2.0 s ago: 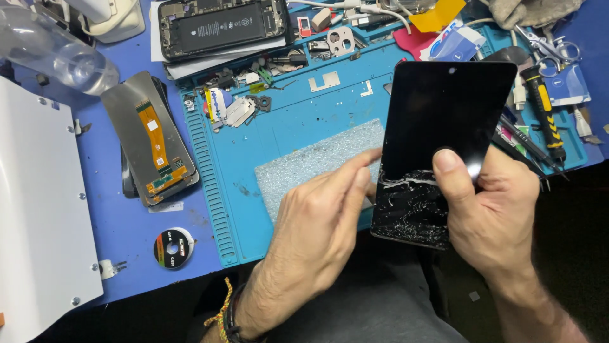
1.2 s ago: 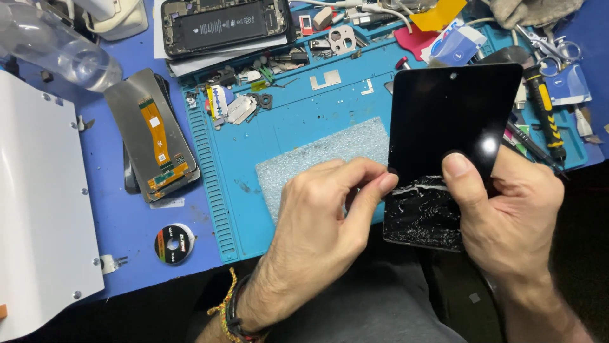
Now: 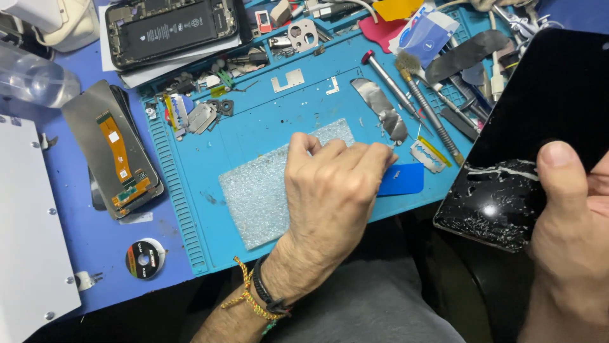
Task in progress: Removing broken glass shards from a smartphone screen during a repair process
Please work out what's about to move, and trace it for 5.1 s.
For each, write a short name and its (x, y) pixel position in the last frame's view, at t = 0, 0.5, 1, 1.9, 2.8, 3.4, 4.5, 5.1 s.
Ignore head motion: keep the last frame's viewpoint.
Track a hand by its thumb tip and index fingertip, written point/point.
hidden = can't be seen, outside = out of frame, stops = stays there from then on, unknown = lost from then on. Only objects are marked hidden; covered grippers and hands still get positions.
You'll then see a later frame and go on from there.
black smartphone screen with cracked lower part: (533, 141) (526, 138) (500, 141) (369, 176) (380, 169) (368, 178) (354, 178) (358, 176)
left hand: (389, 144)/(372, 169) (382, 141)/(399, 129) (374, 164)/(398, 132) (327, 201)/(323, 206) (336, 192)/(337, 202) (323, 198)/(329, 209) (308, 199)/(316, 212) (311, 195)/(319, 208)
right hand: (551, 138)/(565, 103) (539, 146)/(529, 165) (505, 145)/(509, 187) (410, 156)/(400, 187) (375, 191)/(378, 157) (362, 207)/(371, 150) (359, 207)/(361, 158) (364, 200)/(364, 155)

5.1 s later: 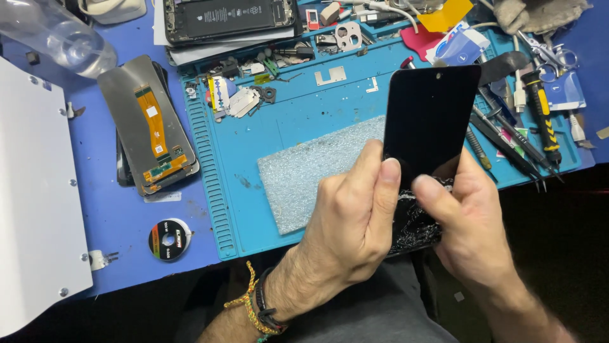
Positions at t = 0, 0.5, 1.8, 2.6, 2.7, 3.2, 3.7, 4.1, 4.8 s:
black smartphone screen with cracked lower part: (423, 158) (426, 157) (426, 165) (422, 165) (419, 165) (421, 168) (421, 170) (414, 172) (411, 174)
left hand: (392, 167)/(388, 184) (392, 165)/(386, 184) (388, 172)/(383, 195) (386, 172)/(382, 193) (387, 170)/(382, 194) (394, 170)/(386, 196) (392, 176)/(386, 196) (382, 170)/(375, 197) (380, 170)/(373, 199)
right hand: (424, 182)/(414, 146) (436, 186)/(411, 139) (429, 184)/(418, 130) (430, 186)/(406, 138) (434, 187)/(404, 143) (431, 188)/(406, 140) (432, 189)/(403, 141) (432, 193)/(403, 128) (416, 189)/(396, 145)

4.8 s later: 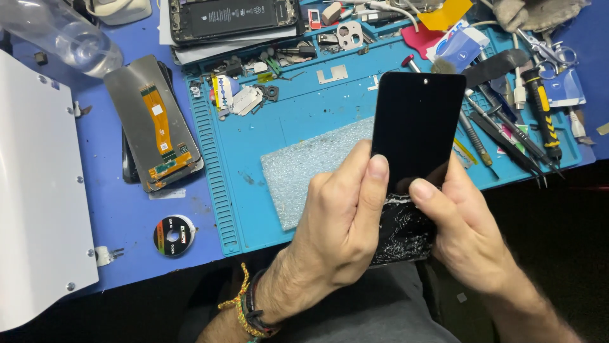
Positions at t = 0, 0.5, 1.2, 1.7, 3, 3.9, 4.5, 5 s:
black smartphone screen with cracked lower part: (412, 167) (417, 163) (413, 164) (409, 165) (397, 142) (402, 157) stops
left hand: (382, 163)/(375, 191) (385, 162)/(380, 188) (383, 159)/(375, 190) (369, 149)/(353, 190) (364, 142)/(351, 178) (367, 146)/(352, 183) stops
right hand: (418, 182)/(397, 140) (425, 179)/(402, 132) (432, 183)/(401, 130) (461, 187)/(394, 149) (453, 172)/(421, 166) (420, 186)/(402, 198) (420, 189)/(393, 193) (422, 186)/(393, 190)

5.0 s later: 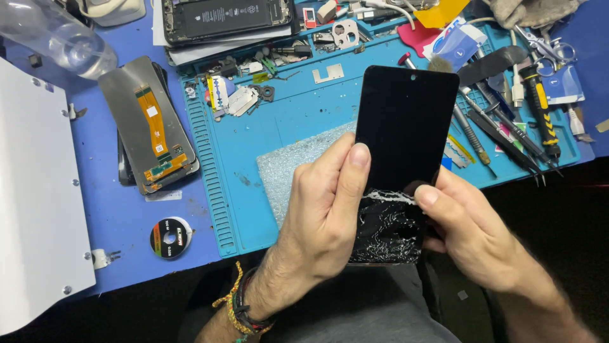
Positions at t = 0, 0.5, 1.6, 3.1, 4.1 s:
black smartphone screen with cracked lower part: (399, 163) (394, 160) (375, 165) (376, 173) (375, 167)
left hand: (363, 151)/(349, 191) (359, 154)/(348, 192) (386, 153)/(379, 160) (392, 169)/(376, 185) (385, 166)/(374, 175)
right hand: (420, 188)/(391, 193) (417, 180)/(400, 201) (414, 180)/(403, 185) (429, 192)/(420, 196) (418, 186)/(418, 195)

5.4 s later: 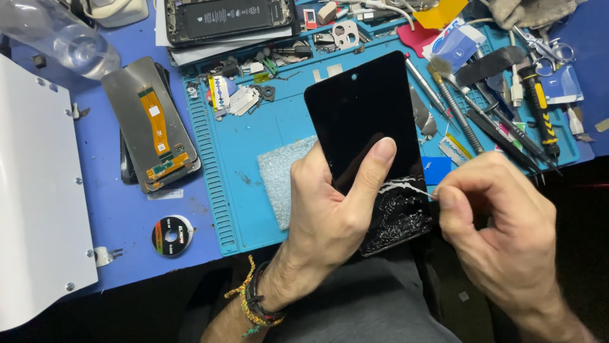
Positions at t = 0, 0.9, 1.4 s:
black smartphone screen with cracked lower part: (374, 154) (335, 144) (346, 139)
thin whitish strip of screen debris: (423, 192) (415, 143) (414, 141)
left hand: (384, 148)/(360, 178) (347, 134)/(327, 169) (358, 133)/(345, 154)
right hand: (446, 186)/(446, 201) (430, 141)/(425, 128) (435, 149)/(430, 122)

